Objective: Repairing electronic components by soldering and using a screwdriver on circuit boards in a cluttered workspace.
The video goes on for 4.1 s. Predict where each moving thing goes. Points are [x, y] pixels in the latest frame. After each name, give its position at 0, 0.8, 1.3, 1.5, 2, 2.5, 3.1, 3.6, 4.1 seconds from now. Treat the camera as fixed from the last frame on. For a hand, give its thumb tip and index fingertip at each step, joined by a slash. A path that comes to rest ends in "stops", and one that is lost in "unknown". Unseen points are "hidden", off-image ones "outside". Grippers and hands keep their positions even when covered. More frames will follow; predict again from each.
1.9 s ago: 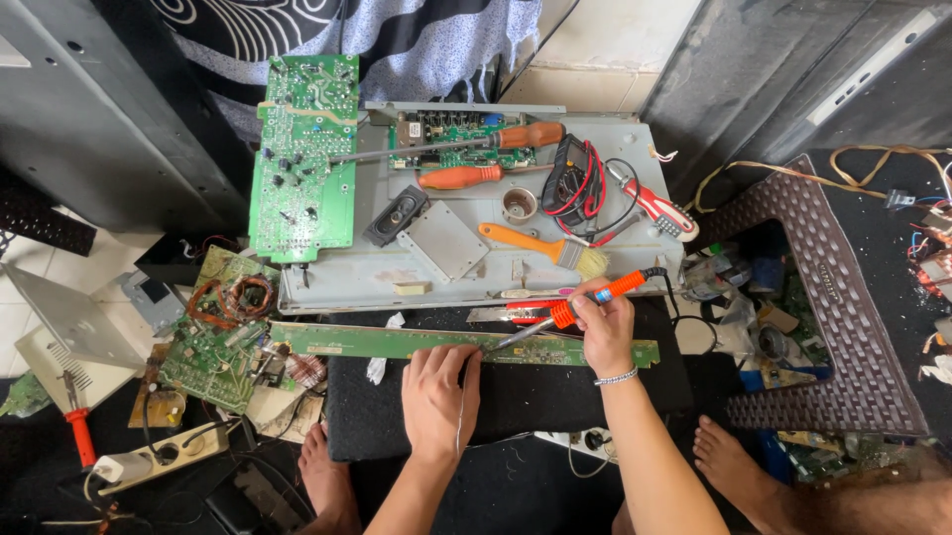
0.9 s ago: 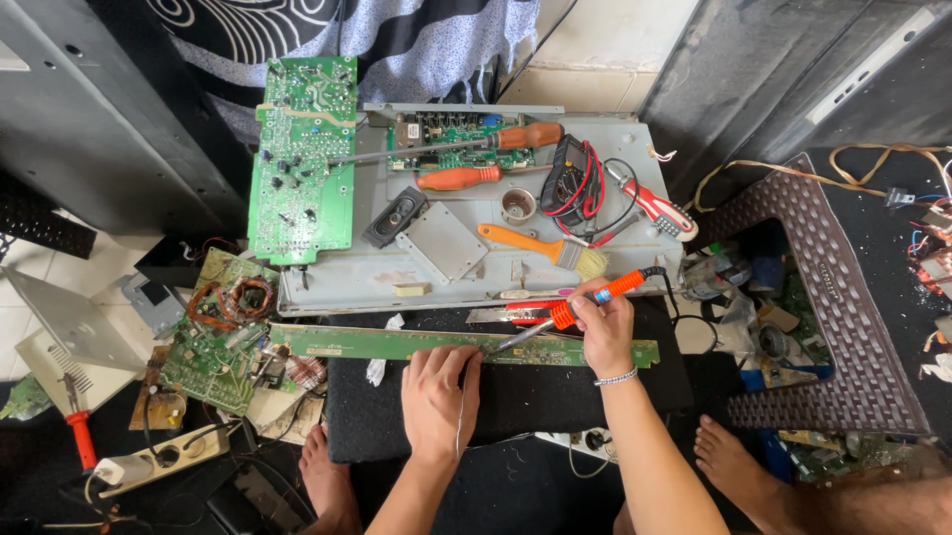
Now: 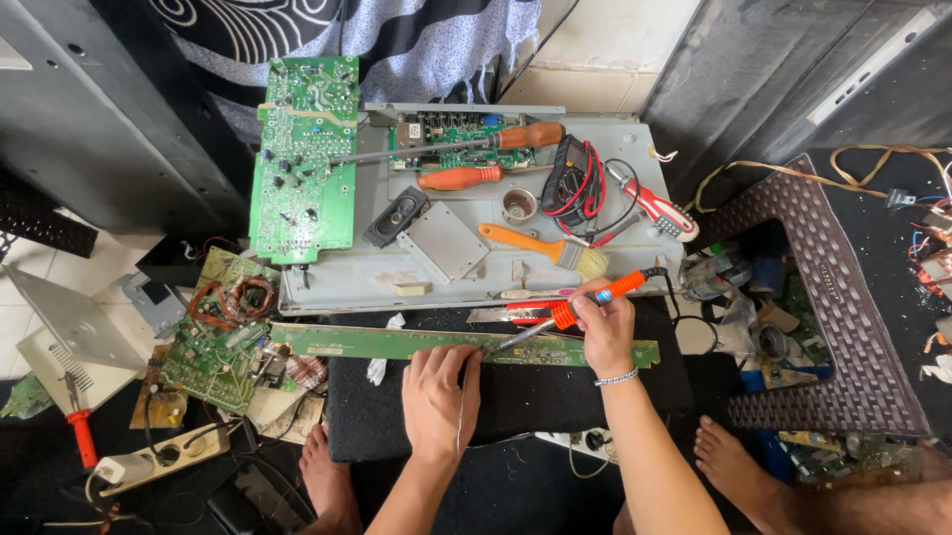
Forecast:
orange soldering iron: [571, 311] [572, 311] [567, 310] [567, 310] [568, 311] [575, 308] [705, 304] [722, 338] [670, 340]
solder wire: [460, 416] [460, 416] [457, 414] [457, 414] [459, 415] [457, 414] [449, 425] [440, 375] [441, 401]
left hand: [476, 358]/[475, 351] [473, 358]/[472, 350] [471, 356]/[468, 348] [471, 356]/[468, 348] [472, 356]/[471, 347] [470, 355]/[468, 347] [466, 365]/[464, 358] [456, 361]/[454, 357] [461, 376]/[460, 371]
right hand: [578, 302]/[575, 302] [582, 300]/[579, 299] [576, 302]/[572, 302] [575, 303]/[571, 301] [575, 303]/[572, 302] [584, 299]/[579, 299] [753, 318]/[739, 299] [757, 344]/[738, 346] [697, 343]/[677, 345]

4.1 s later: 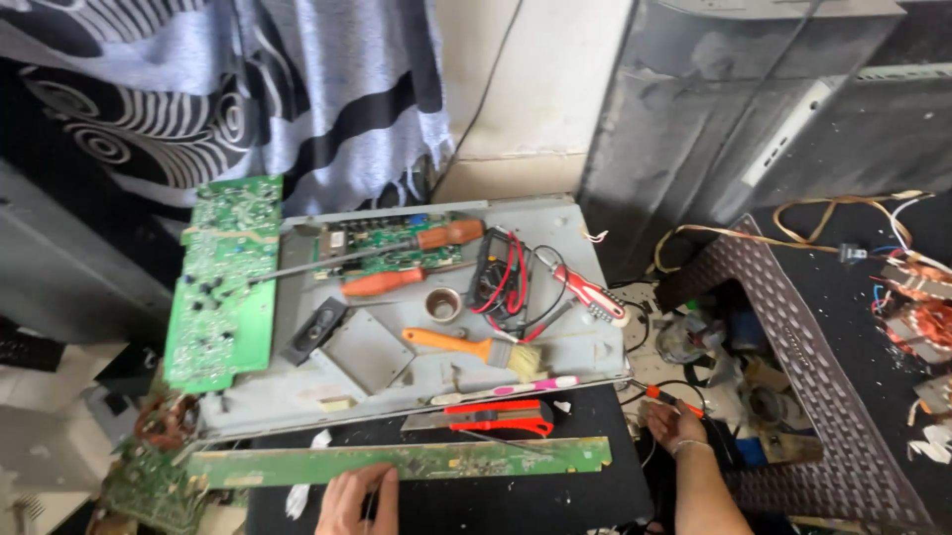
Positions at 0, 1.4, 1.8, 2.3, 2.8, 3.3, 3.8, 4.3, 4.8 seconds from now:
metal tweezers: [503, 440] [503, 440] [483, 476] [422, 463] [395, 465] [404, 459] stops
left hand: [393, 477]/[390, 472] [307, 296]/[305, 299] [451, 483]/[444, 429] [417, 483]/[416, 472] [379, 477]/[387, 467] [381, 473]/[388, 465] [382, 469]/[395, 462] stops
right hand: [681, 398]/[662, 402] [541, 435]/[544, 427] [517, 470]/[524, 468] [476, 465]/[475, 443] [493, 472]/[493, 450] stops

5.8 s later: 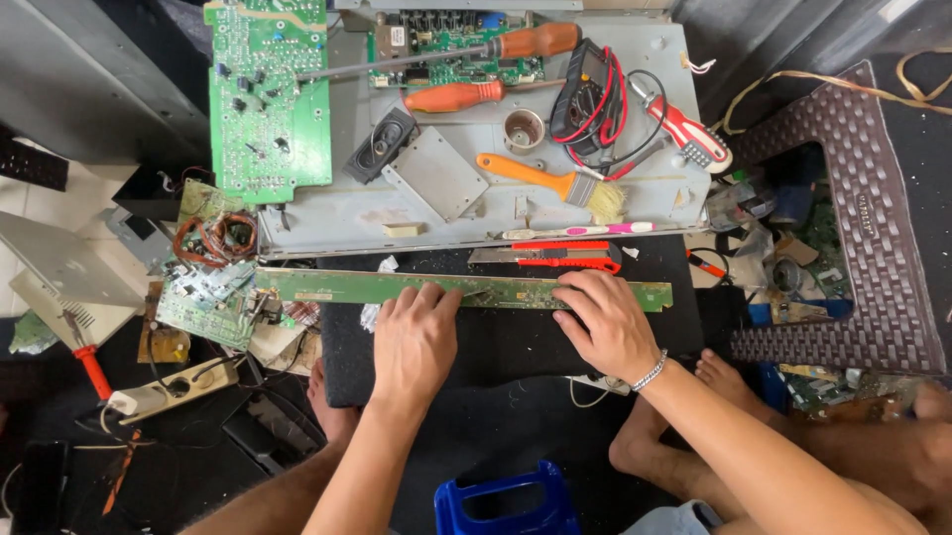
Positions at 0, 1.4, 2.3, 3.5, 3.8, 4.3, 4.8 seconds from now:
left hand: [446, 302]/[459, 297] [446, 304]/[461, 296] [452, 318]/[460, 305] stops

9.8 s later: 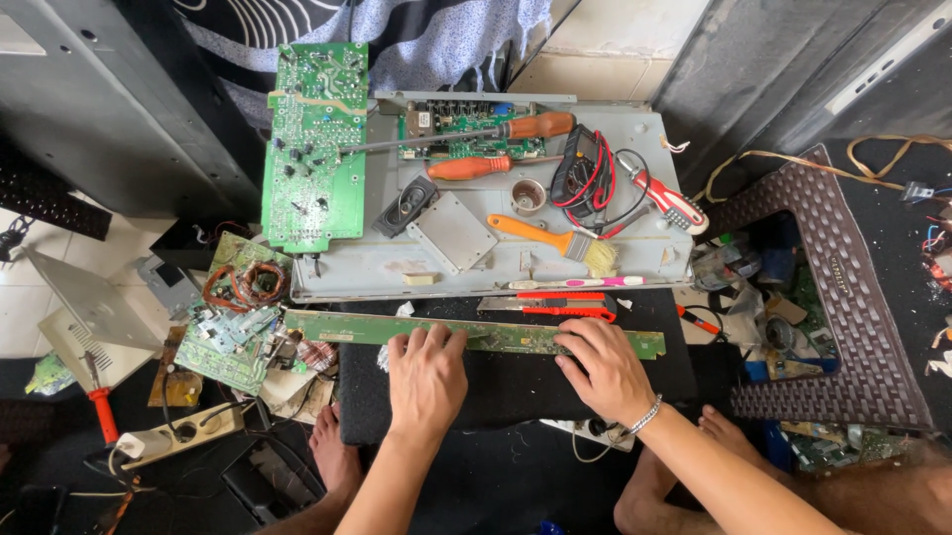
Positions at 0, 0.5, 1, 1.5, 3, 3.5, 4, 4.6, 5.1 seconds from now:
left hand: [449, 349]/[464, 335] [454, 347]/[465, 332] [460, 348]/[461, 341] [477, 358]/[480, 355] [486, 362]/[486, 362] [484, 361]/[487, 364] [485, 361]/[487, 365] [475, 352]/[477, 357] [473, 348]/[475, 353]
right hand: [557, 352]/[554, 339] [560, 356]/[558, 339] [557, 357]/[556, 339] [534, 333]/[525, 312] [517, 344]/[514, 336] [516, 345]/[513, 336] [515, 346]/[512, 333] [543, 364]/[538, 354] [544, 367]/[542, 362]

